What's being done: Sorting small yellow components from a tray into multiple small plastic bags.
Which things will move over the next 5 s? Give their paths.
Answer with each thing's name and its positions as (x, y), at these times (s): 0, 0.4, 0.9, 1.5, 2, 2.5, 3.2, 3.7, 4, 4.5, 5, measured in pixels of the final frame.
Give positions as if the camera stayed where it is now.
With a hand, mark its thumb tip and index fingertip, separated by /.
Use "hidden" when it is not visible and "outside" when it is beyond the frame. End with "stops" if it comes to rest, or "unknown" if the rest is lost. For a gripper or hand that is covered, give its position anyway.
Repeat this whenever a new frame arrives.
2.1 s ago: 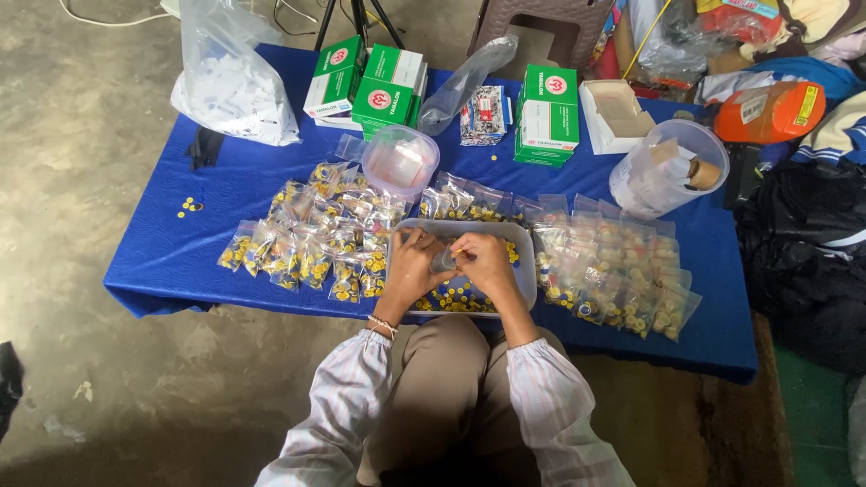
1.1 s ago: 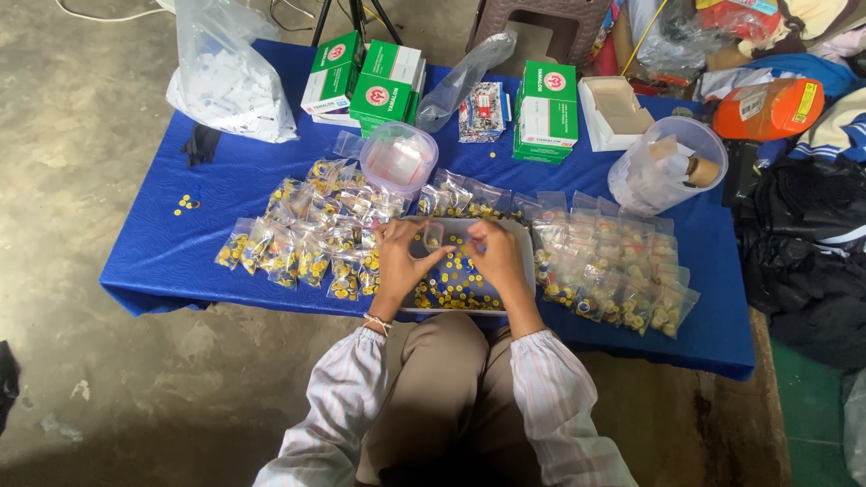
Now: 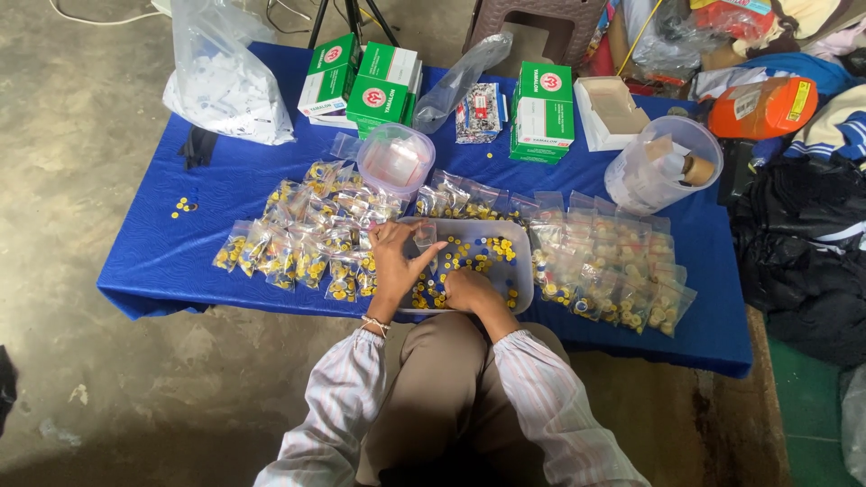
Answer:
small clear plastic zip bag: (425, 235) (425, 235) (426, 235) (429, 235) (436, 244) (437, 249) (441, 255) (426, 236) (423, 234) (439, 252) (440, 261)
pinch of small yellow discs: hidden hidden (460, 270) (475, 228) (459, 232) (460, 244) (452, 250) (463, 244) (464, 243) (451, 249) (446, 255)
left hand: (445, 240)/(423, 230) (444, 241)/(423, 229) (444, 244)/(423, 227) (447, 243)/(427, 224) (454, 253)/(433, 234) (452, 259)/(435, 235) (454, 265)/(441, 248) (451, 248)/(396, 198) (447, 244)/(383, 197) (453, 264)/(441, 240) (452, 275)/(443, 253)
right hand: (449, 303)/(453, 302) (454, 305)/(451, 303) (459, 278)/(455, 267) (471, 234)/(471, 221) (458, 237)/(455, 223) (454, 248)/(445, 236) (450, 254)/(450, 246) (463, 250)/(463, 237) (462, 249)/(464, 237) (449, 256)/(449, 246) (446, 257)/(444, 252)

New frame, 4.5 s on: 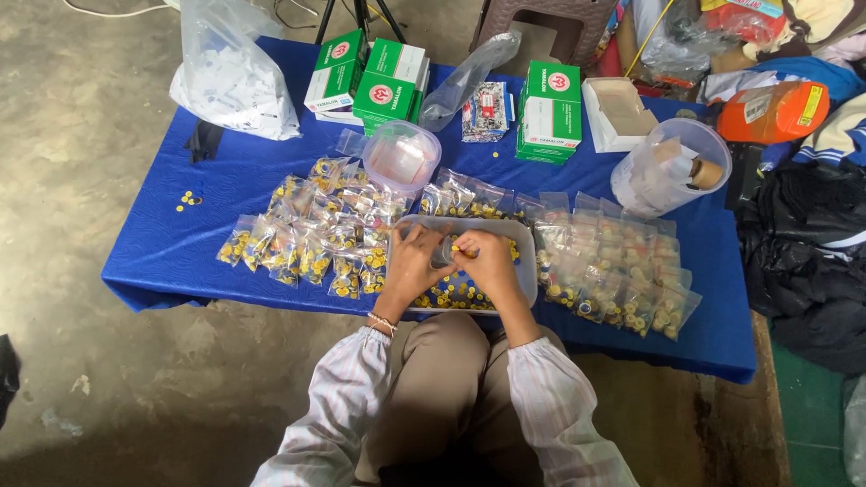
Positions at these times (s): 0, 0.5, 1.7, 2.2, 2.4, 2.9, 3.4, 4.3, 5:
left hand: (458, 264)/(446, 239) (457, 275)/(448, 253) (450, 260)/(440, 240) (453, 248)/(436, 224) (451, 246)/(437, 223) (454, 258)/(441, 229) (455, 260)/(446, 234) (456, 270)/(449, 247) (456, 267)/(447, 244)
right hand: (454, 255)/(454, 246) (451, 257)/(449, 251) (453, 240)/(449, 230) (442, 291)/(448, 284) (445, 303)/(447, 299) (451, 305)/(445, 305) (471, 259)/(465, 250) (457, 251)/(456, 245) (462, 241)/(457, 232)

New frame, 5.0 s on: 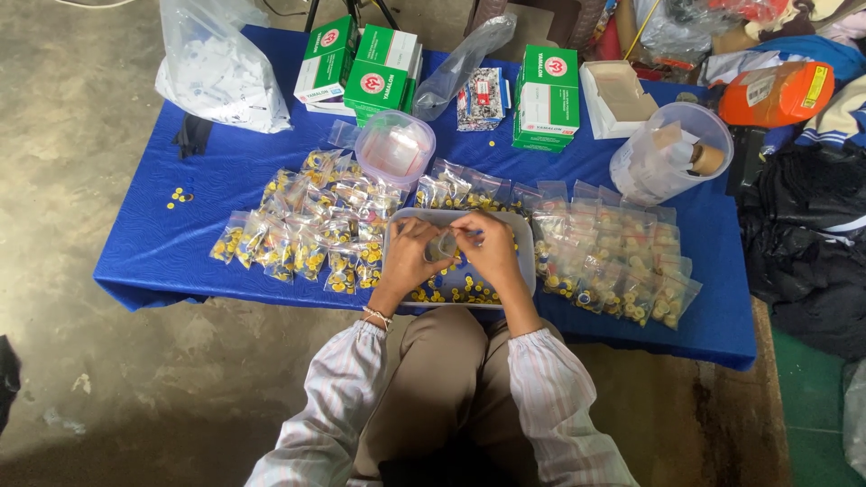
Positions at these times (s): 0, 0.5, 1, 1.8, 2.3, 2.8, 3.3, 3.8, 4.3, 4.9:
left hand: (452, 260)/(442, 237) (452, 252)/(441, 225) (445, 247)/(435, 219) (452, 250)/(441, 226) (451, 246)/(440, 223) (450, 245)/(433, 225) (452, 249)/(433, 230) (452, 260)/(440, 240) stops
right hand: (457, 234)/(452, 225) (458, 265)/(462, 239) (432, 282)/(431, 260) (445, 250)/(446, 251) (443, 249)/(446, 256) (443, 298)/(453, 289) (462, 271)/(459, 261) (454, 240)/(450, 229) stops

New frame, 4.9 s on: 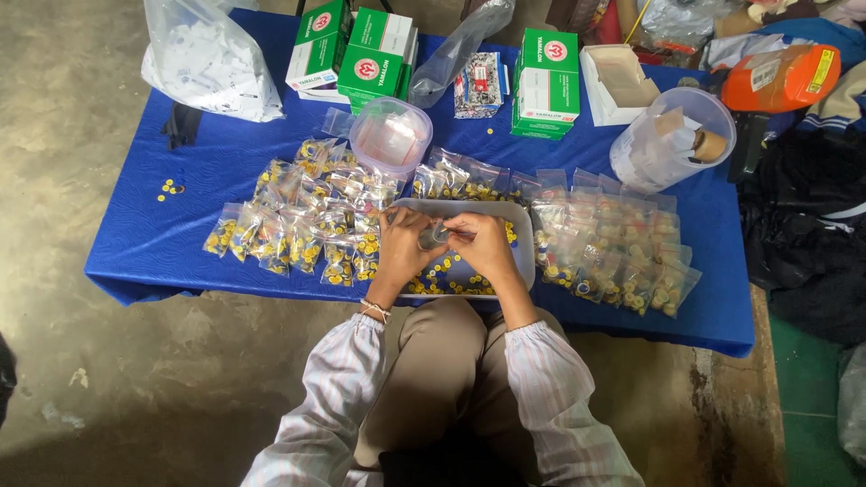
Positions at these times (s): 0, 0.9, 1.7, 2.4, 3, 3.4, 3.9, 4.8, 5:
small clear plastic zip bag: (434, 234) (423, 215) (424, 218) (424, 217) (428, 215) (429, 217) (429, 217) (437, 234) (436, 235)
left hand: (447, 246)/(432, 229) (441, 220)/(423, 215) (442, 227)/(424, 209) (443, 225)/(425, 211) (446, 227)/(426, 216) (445, 227)/(426, 218) (446, 225)/(427, 216) (449, 244)/(439, 220) (449, 245)/(439, 223)
right hand: (452, 236)/(443, 222) (441, 263)/(445, 255) (419, 264)/(429, 251) (424, 265)/(435, 260) (432, 289)/(430, 284) (438, 286)/(437, 285) (457, 248)/(458, 243) (449, 234)/(448, 226) (450, 238)/(448, 228)

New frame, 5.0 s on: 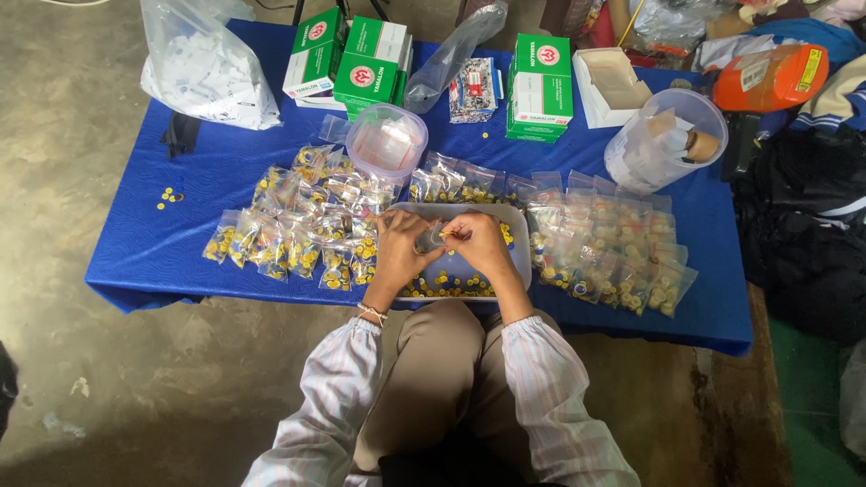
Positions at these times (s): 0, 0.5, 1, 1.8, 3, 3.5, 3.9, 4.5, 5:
small clear plastic zip bag: (432, 238) (432, 238) (431, 239) (416, 214) (424, 218) (437, 230) (440, 229) (436, 228) (416, 214)
left hand: (445, 247)/(435, 226) (445, 250)/(434, 230) (444, 249)/(435, 228) (432, 222)/(413, 211) (440, 229)/(424, 206) (447, 236)/(435, 218) (447, 239)/(434, 221) (452, 236)/(435, 219) (434, 222)/(414, 209)
right hand: (446, 240)/(444, 231) (442, 238)/(442, 232) (442, 237)/(439, 227) (444, 235)/(447, 229) (452, 263)/(449, 253) (451, 230)/(449, 219) (453, 220)/(451, 211) (451, 215)/(453, 205) (468, 248)/(475, 239)

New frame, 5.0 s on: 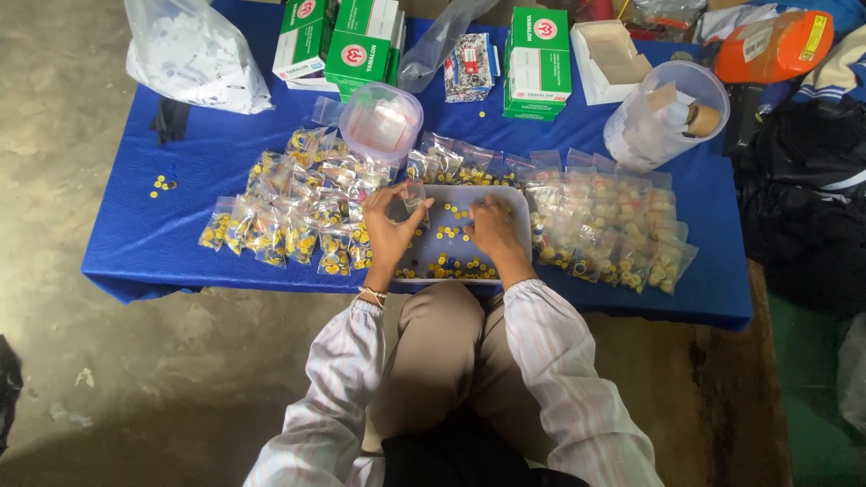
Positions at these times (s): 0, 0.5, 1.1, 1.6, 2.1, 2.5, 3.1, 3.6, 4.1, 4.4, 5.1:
right hand: (466, 230)/(474, 219) (438, 238)/(441, 239) (428, 251)/(428, 255) (436, 229)/(437, 232) (421, 245)/(421, 247) (453, 220)/(454, 218) (524, 199)/(525, 194) (486, 225)/(486, 224) (496, 221)/(495, 206) (496, 223)/(494, 213) (493, 223)/(494, 225)

